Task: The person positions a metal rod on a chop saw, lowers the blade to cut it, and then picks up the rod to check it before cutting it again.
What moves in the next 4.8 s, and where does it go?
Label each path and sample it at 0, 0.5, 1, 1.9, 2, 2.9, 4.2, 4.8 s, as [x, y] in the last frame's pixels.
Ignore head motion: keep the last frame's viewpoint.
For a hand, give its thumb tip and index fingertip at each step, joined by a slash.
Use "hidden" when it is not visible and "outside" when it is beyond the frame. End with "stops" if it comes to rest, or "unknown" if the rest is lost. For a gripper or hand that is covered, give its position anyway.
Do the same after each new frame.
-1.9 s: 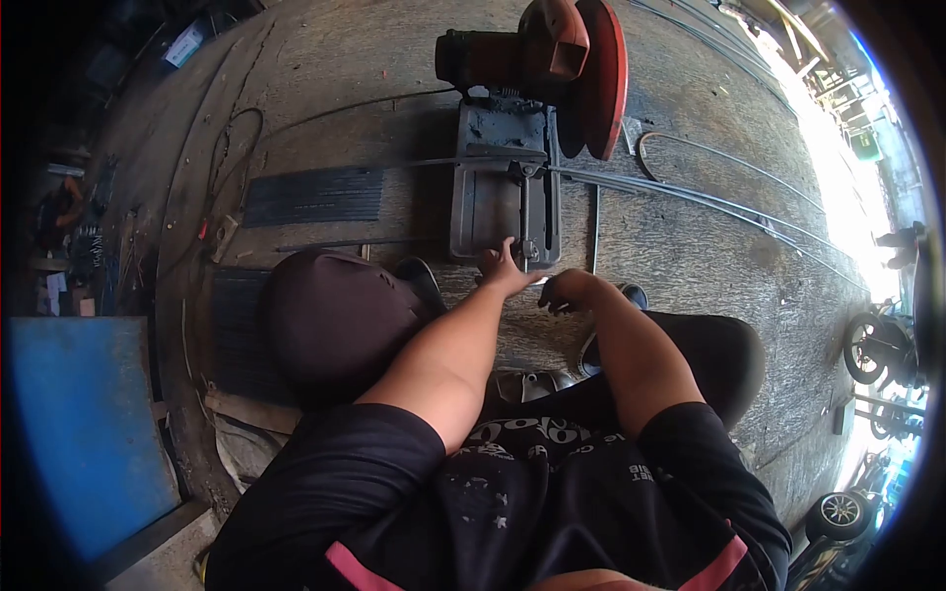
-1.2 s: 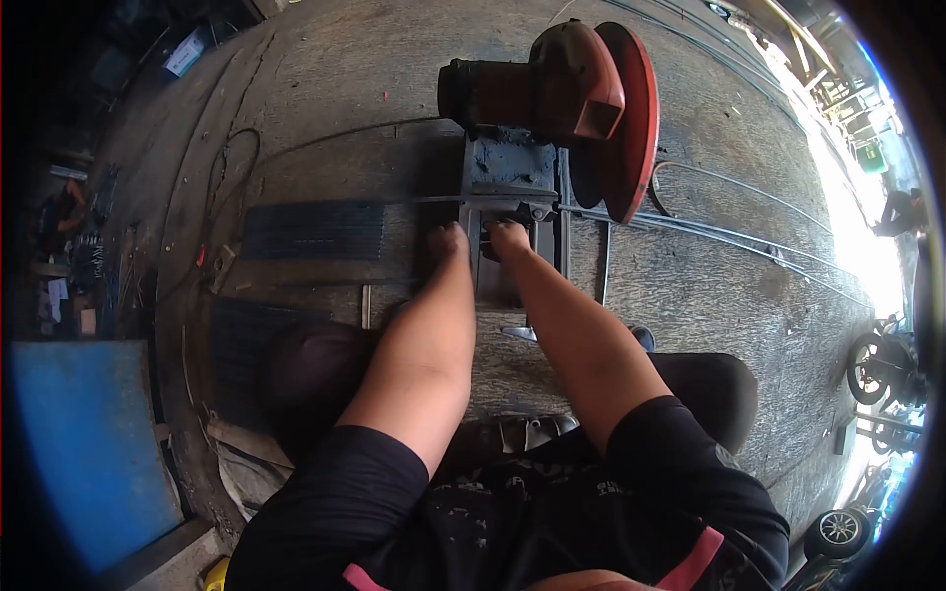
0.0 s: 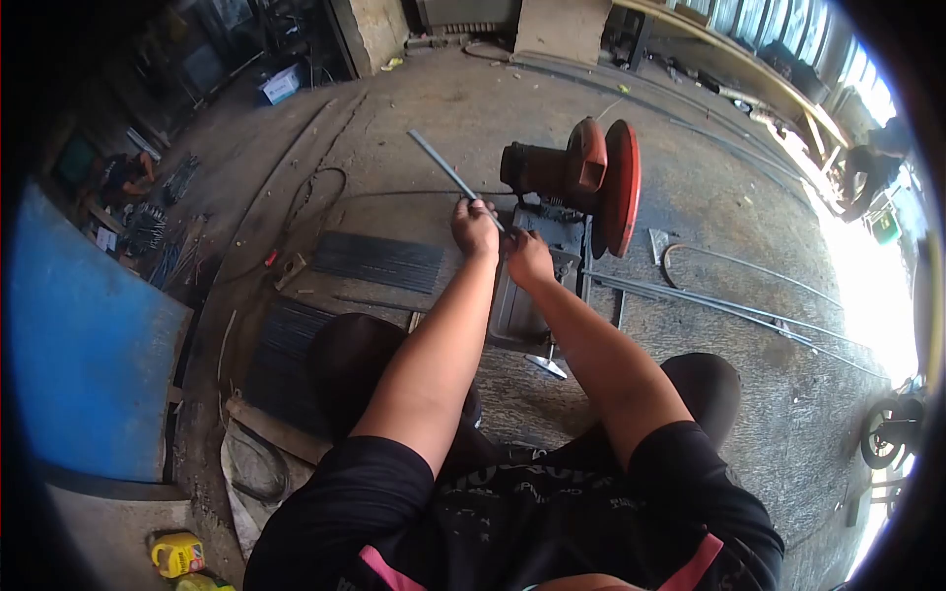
short metal rod: [485, 210] [560, 240] [630, 215] [567, 220] [588, 221] [635, 226] [641, 235] [629, 240]
left hand: [476, 200]/[483, 199] [557, 214]/[565, 215] [630, 231]/[628, 219] [521, 141]/[530, 144] [533, 154]/[541, 162] [615, 297]/[621, 291] [611, 292]/[615, 289] [597, 292]/[606, 289]
right hand: [509, 242]/[514, 230] [561, 260]/[553, 256] [625, 249]/[596, 254] [584, 260]/[577, 214] [593, 247]/[593, 205] [628, 218]/[640, 223] [649, 227]/[646, 219] [653, 247]/[633, 240]

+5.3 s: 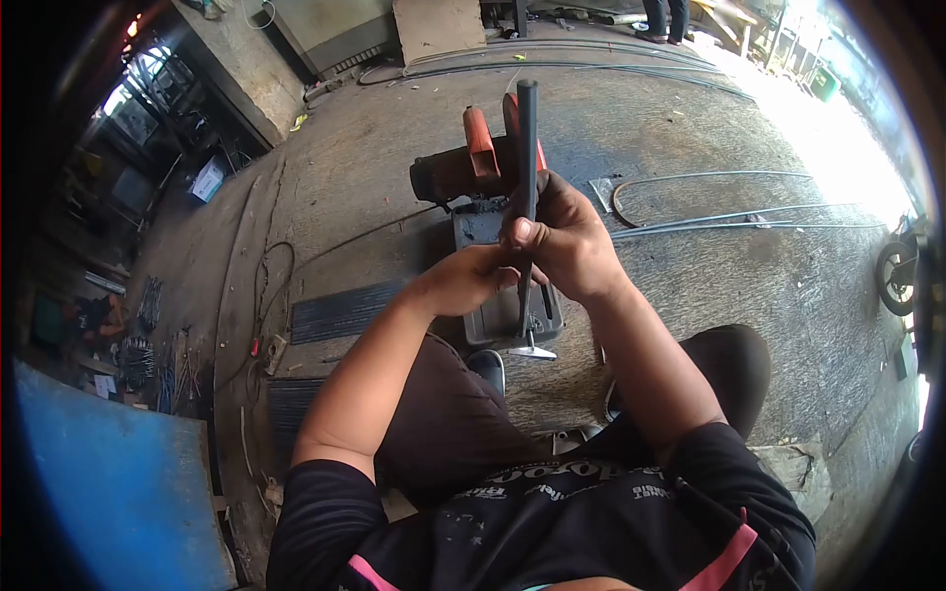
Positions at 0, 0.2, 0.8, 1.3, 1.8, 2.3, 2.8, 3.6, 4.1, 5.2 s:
short metal rod: [526, 229] [517, 234] [529, 244] [523, 234] [515, 208] [578, 221] [596, 164] [586, 284] [587, 297] [573, 301]
red chop saw: [482, 160] [482, 160] [482, 160] [482, 160] [482, 160] [482, 160] [482, 160] [515, 162] stops
left hand: [521, 274]/[538, 275] [520, 282]/[531, 278] [544, 306]/[535, 285] [536, 297]/[531, 287] [531, 258]/[534, 247] [515, 208]/[523, 210] [463, 108]/[461, 102] [482, 113]/[486, 121] [489, 116]/[493, 124] [490, 117]/[495, 125]
right hand: [514, 219]/[518, 203] [506, 233]/[510, 216] [539, 202]/[508, 220] [521, 194]/[506, 197] [499, 226]/[506, 213] [577, 214]/[573, 197] [602, 134]/[587, 159] [580, 262]/[579, 275] [574, 271]/[575, 284] [559, 279]/[560, 288]

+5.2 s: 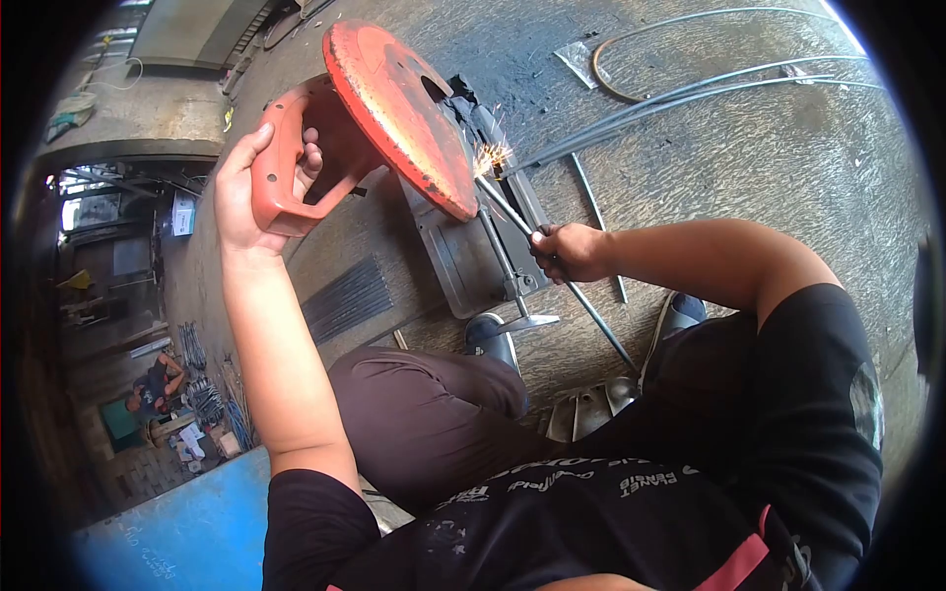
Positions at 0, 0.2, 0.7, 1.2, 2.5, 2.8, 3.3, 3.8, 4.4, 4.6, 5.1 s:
short metal rod: [556, 266] [559, 266] [561, 252] [571, 239] [597, 128] stops
right hand: [530, 238]/[534, 251] [528, 238]/[536, 246] [530, 230]/[536, 239] [543, 211]/[548, 235] [546, 137]/[554, 141] stops

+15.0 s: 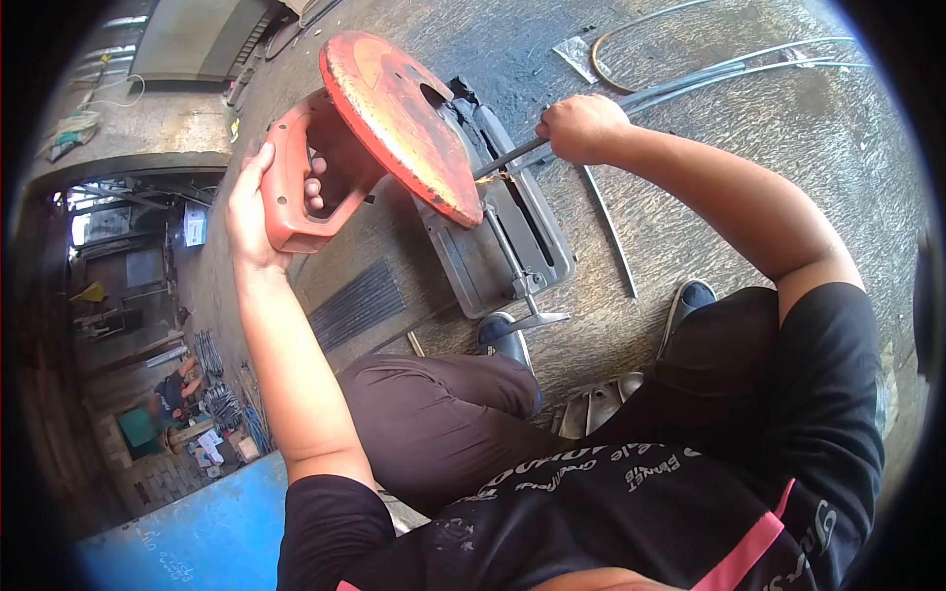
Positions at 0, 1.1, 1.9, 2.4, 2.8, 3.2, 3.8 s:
short metal rod: [600, 114] [588, 188] [572, 252] [569, 252] [569, 235] [564, 246] [567, 247]
right hand: [543, 133]/[558, 137] [554, 182]/[563, 186] [538, 227]/[535, 223] [534, 236]/[541, 220] [538, 213]/[537, 222] [540, 219]/[536, 237] [536, 222]/[537, 236]

